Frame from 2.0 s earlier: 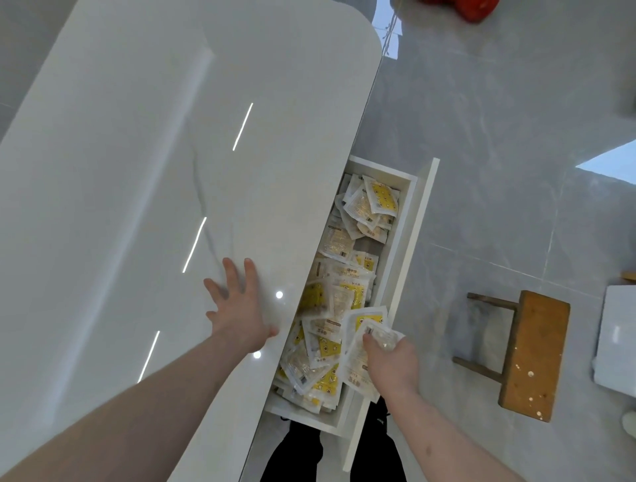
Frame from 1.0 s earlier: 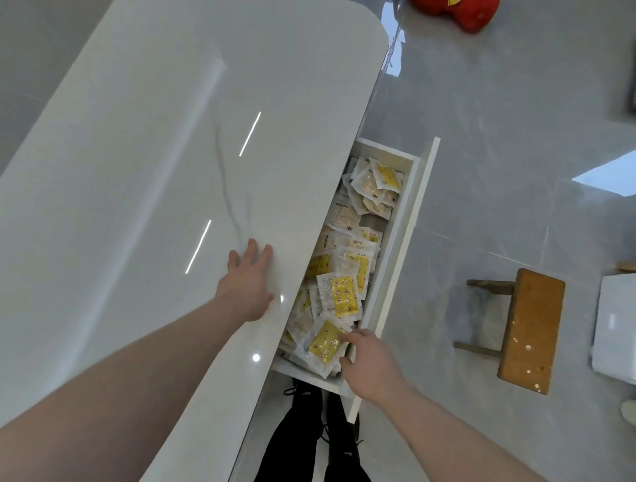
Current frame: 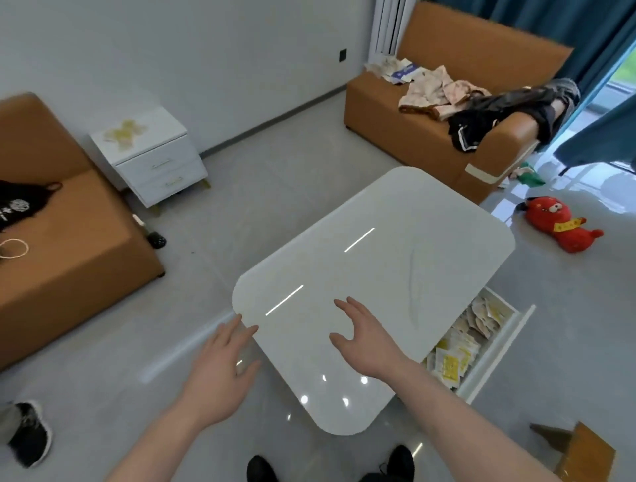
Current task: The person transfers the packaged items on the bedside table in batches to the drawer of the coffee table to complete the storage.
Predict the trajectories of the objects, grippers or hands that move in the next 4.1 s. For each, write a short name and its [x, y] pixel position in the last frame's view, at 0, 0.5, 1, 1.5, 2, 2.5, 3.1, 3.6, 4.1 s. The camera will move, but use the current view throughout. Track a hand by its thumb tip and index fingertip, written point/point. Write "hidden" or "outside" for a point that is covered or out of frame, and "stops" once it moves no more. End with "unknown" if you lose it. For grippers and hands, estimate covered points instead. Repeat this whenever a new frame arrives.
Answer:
left hand: [257, 360]/[256, 323] [135, 257]/[138, 226] [86, 159]/[86, 139] [52, 112]/[53, 98] [74, 81]/[76, 72] [68, 76]/[66, 74] [81, 96]/[84, 96] [119, 126]/[107, 122] [121, 131]/[110, 132]
right hand: [333, 331]/[338, 297] [208, 245]/[215, 215] [159, 145]/[163, 127] [119, 98]/[125, 84] [127, 72]/[133, 63] [117, 52]/[119, 48] [115, 73]/[118, 73] [126, 112]/[136, 113] [132, 125]/[138, 126]

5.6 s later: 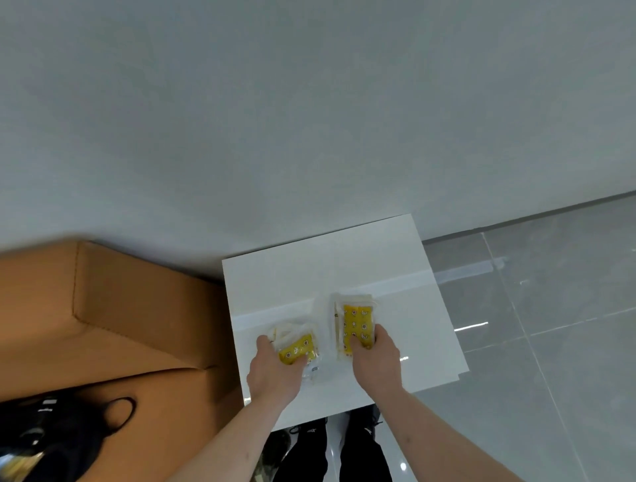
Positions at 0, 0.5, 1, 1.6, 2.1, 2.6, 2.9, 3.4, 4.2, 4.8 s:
fanned bunch of yellow-and-white packets: [296, 349] [268, 415] outside outside hidden hidden hidden hidden hidden hidden
neat stack of yellow-and-white packets: [356, 324] [404, 430] outside hidden hidden hidden hidden hidden hidden hidden
left hand: [304, 353]/[278, 349] [266, 394]/[249, 379] outside/[216, 415] outside unknown
right hand: [356, 338]/[358, 344] [395, 467]/[396, 463] outside unknown

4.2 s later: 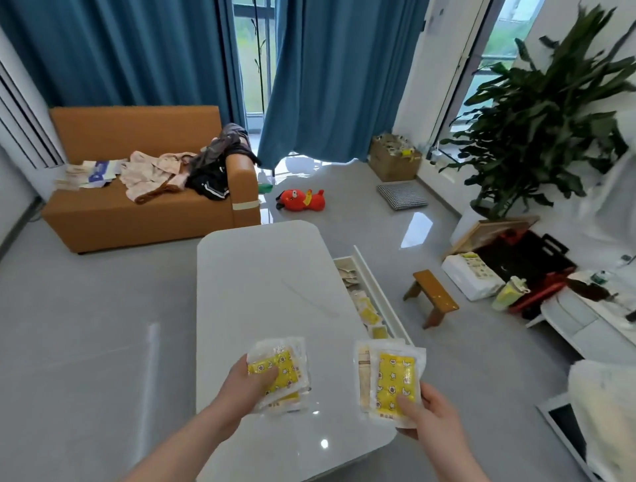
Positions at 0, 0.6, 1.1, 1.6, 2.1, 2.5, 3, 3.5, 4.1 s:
fanned bunch of yellow-and-white packets: [278, 374] [396, 320] [401, 314] [383, 300] [369, 312] [366, 322] [377, 340] [370, 324] [360, 310]
neat stack of yellow-and-white packets: [392, 383] [498, 314] [494, 268] [448, 248] [401, 268] [394, 276] [397, 281] [397, 281] [388, 275]
left hand: [275, 372]/[276, 361] [411, 306]/[408, 298] [423, 295]/[415, 291] [394, 275]/[387, 275] [372, 289]/[364, 290] [369, 301]/[364, 301] [376, 318]/[373, 320] [375, 302]/[368, 302] [357, 284]/[349, 281]
right hand: [396, 402]/[393, 385] [503, 326]/[500, 316] [502, 273]/[497, 267] [454, 251]/[450, 247] [405, 270]/[400, 266] [399, 277]/[394, 275] [401, 282]/[397, 279] [401, 281]/[396, 279] [392, 276]/[388, 274]

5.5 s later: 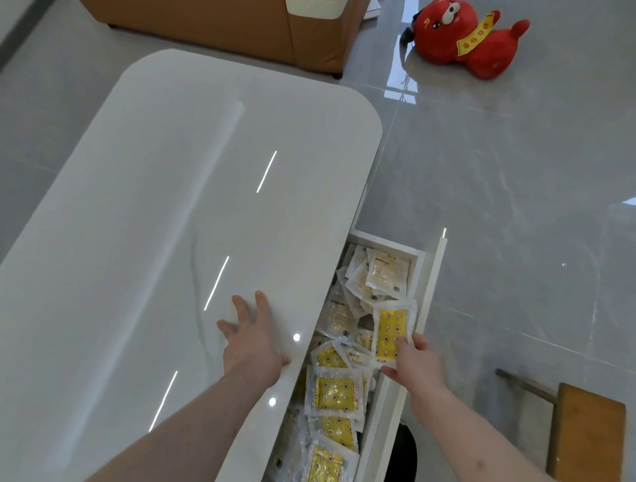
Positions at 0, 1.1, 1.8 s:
white coffee table drawer: [373, 358] [362, 375] [326, 325]
neat stack of yellow-and-white packets: [392, 333] [363, 333] hidden
right hand: [403, 337]/[400, 330] [392, 399]/[388, 358] [317, 355]/[307, 345]

